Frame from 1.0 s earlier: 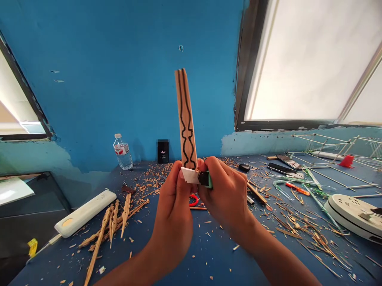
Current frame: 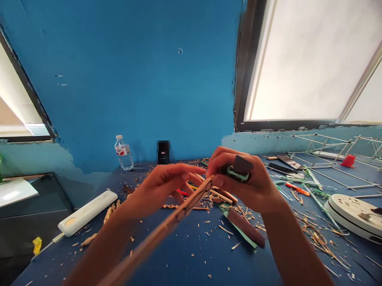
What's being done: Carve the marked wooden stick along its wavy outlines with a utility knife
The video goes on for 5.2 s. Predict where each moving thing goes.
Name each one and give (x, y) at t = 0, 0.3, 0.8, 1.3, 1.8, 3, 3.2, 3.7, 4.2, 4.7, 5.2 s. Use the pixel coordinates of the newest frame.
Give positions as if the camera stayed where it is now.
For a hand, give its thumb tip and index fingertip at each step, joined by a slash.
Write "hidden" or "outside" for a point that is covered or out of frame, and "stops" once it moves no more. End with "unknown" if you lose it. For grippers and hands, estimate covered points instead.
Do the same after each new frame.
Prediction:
wooden stick with black wavy outlines: (173, 220) (169, 223) (186, 176) (190, 163) (173, 193) (151, 129) (161, 123) (196, 121) (204, 125) (215, 135) (214, 122)
green and black utility knife: (238, 171) (235, 175) (210, 186) (205, 173) (199, 163) (224, 169) (211, 184) (211, 186) (215, 186) (212, 184) (212, 183)
left hand: (198, 176)/(209, 178) (213, 198)/(216, 191) (214, 201)/(200, 200) (204, 173)/(195, 182) (193, 168)/(185, 170) (182, 159)/(188, 165) (188, 168)/(188, 179) (197, 175)/(187, 190) (203, 176)/(199, 193) (201, 180)/(202, 189) (194, 169)/(205, 182)
right hand: (208, 179)/(208, 179) (205, 176)/(203, 172) (206, 175)/(219, 188) (205, 172)/(208, 174) (197, 165)/(201, 167) (200, 164)/(207, 180) (196, 189)/(199, 189) (205, 186)/(209, 189) (198, 189)/(211, 191) (198, 187)/(205, 191) (199, 186)/(198, 190)

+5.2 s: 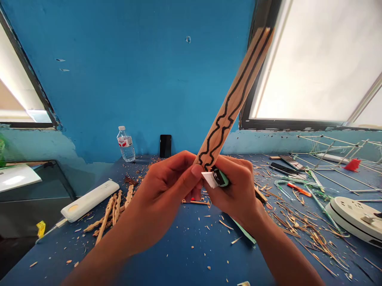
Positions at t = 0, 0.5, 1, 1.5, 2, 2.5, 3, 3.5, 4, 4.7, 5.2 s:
wooden stick with black wavy outlines: (229, 111) (227, 115) (221, 114) (211, 117) (162, 111) (164, 191) (183, 196) (196, 171) (196, 165) (181, 189) (201, 144)
green and black utility knife: (218, 178) (215, 177) (213, 177) (214, 169) (229, 163) (235, 160) (236, 176) (216, 178) (211, 174) (226, 157) (237, 158)
left hand: (204, 162)/(215, 175) (201, 158)/(205, 177) (200, 158)/(202, 176) (203, 159)/(201, 181) (198, 149)/(198, 158) (205, 164)/(214, 177) (207, 160)/(215, 171) (232, 205)/(207, 192) (218, 172)/(200, 187) (199, 156)/(194, 168) (199, 166)/(210, 162)
right hand: (205, 180)/(204, 184) (206, 178)/(211, 181) (204, 170)/(211, 179) (211, 164)/(213, 171) (202, 160)/(203, 158) (209, 165)/(209, 168) (224, 163)/(237, 178) (212, 175)/(228, 181) (212, 175)/(214, 178) (203, 156)/(217, 167) (211, 154)/(208, 151)

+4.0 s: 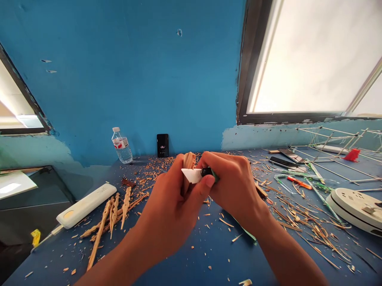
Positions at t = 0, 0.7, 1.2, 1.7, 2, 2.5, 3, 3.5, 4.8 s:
wooden stick with black wavy outlines: (188, 165) (170, 194) (193, 143) (217, 101) (230, 104) (224, 113) (227, 113) (233, 103) (135, 143)
green and black utility knife: (207, 174) (221, 154) (231, 156) (260, 160) (266, 161) (220, 182) (220, 181) (219, 182) (218, 158)
left hand: (212, 172)/(193, 189) (188, 156)/(185, 170) (192, 167)/(203, 162) (206, 172)/(207, 190) (204, 170)/(205, 199) (202, 159)/(206, 168) (197, 170)/(200, 202) (199, 167)/(199, 199) (193, 153)/(195, 159)
right hand: (207, 174)/(210, 178) (197, 155)/(212, 166) (204, 153)/(200, 149) (219, 150)/(227, 150) (227, 149)/(236, 153) (207, 180)/(205, 186) (203, 182)/(206, 188) (201, 184)/(205, 188) (192, 160)/(191, 150)

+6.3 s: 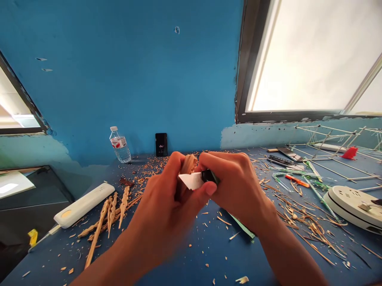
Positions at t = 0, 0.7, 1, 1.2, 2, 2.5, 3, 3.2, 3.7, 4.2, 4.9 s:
wooden stick with black wavy outlines: (187, 168) (173, 186) (151, 199) (143, 202) (164, 84) (217, 104) (197, 116) (196, 112) (127, 83) (131, 135) (177, 181)
green and black utility knife: (207, 176) (201, 153) (223, 154) (223, 160) (216, 183) (212, 183) (204, 175) (202, 168) (222, 161) (234, 155) (219, 182)
left hand: (211, 185)/(189, 191) (200, 161)/(190, 160) (185, 174)/(194, 170) (178, 170)/(198, 172) (170, 151)/(174, 164) (192, 162)/(197, 178) (189, 161)/(191, 183) (189, 157)/(192, 174) (170, 142)/(166, 149) (186, 154)/(197, 170) (200, 191)/(196, 187)
right hand: (208, 176)/(214, 182) (198, 155)/(203, 159) (200, 158)/(198, 162) (197, 175)/(200, 169) (187, 188)/(209, 194) (204, 183)/(209, 190) (196, 175)/(205, 182) (197, 169)/(201, 174) (194, 163)/(192, 149) (203, 154)/(205, 159) (207, 179)/(222, 186)

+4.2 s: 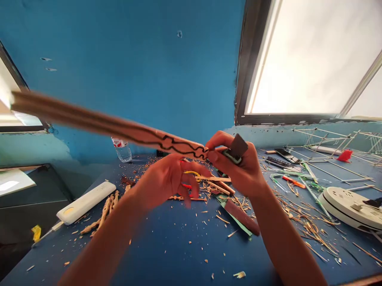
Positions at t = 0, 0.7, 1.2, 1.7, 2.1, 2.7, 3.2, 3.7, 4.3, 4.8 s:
wooden stick with black wavy outlines: (140, 134) (181, 177) (192, 168) (192, 155) (187, 150) (170, 104) (171, 110) (194, 104) (225, 113) (208, 120)
green and black utility knife: (234, 154) (220, 179) (210, 181) (201, 164) (195, 156) (226, 153) (215, 163) (226, 190) (219, 190) (211, 175)
left hand: (190, 153)/(199, 168) (203, 187)/(199, 182) (212, 186)/(195, 185) (202, 166)/(192, 166) (191, 158)/(190, 163) (169, 152)/(185, 144) (180, 146)/(182, 154) (180, 160)/(182, 184) (197, 169)/(207, 188) (197, 159)/(194, 181)
right hand: (206, 153)/(207, 157) (208, 176)/(223, 182) (200, 180)/(215, 187) (202, 167)/(208, 170) (197, 155)/(197, 158) (199, 151)/(206, 151) (187, 165)/(201, 171) (209, 182)/(219, 195) (205, 186)/(209, 198) (208, 177)/(212, 182)

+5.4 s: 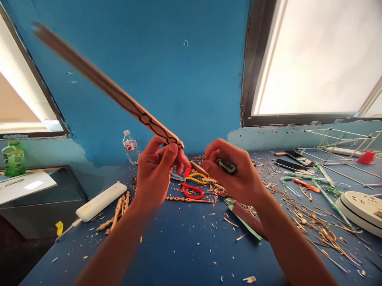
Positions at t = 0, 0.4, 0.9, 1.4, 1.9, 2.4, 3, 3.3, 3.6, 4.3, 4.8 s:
wooden stick with black wavy outlines: (128, 103) (191, 214) (189, 181) (197, 168) (198, 169) (198, 162) (198, 158) (199, 170) (200, 173) (206, 178) (203, 172)
green and black utility knife: (227, 166) (227, 156) (242, 165) (216, 176) (215, 176) (208, 163) (233, 157) (234, 168) (224, 171) (224, 183) (219, 180)
left hand: (182, 143)/(183, 150) (205, 162)/(200, 150) (207, 169)/(204, 171) (226, 196)/(209, 187) (223, 184)/(205, 189) (215, 171)/(194, 183) (203, 159)/(204, 171) (205, 175)/(204, 179) (231, 189)/(208, 185) (219, 195)/(197, 195) (222, 195)/(202, 192)
right hand: (202, 167)/(207, 165) (204, 159)/(203, 161) (216, 157)/(226, 162) (215, 178)/(220, 183) (217, 178)/(217, 184) (212, 167)/(219, 170) (208, 157)/(207, 157) (210, 170)/(222, 177) (219, 174)/(226, 176) (224, 198)/(233, 195) (212, 186)/(220, 191)

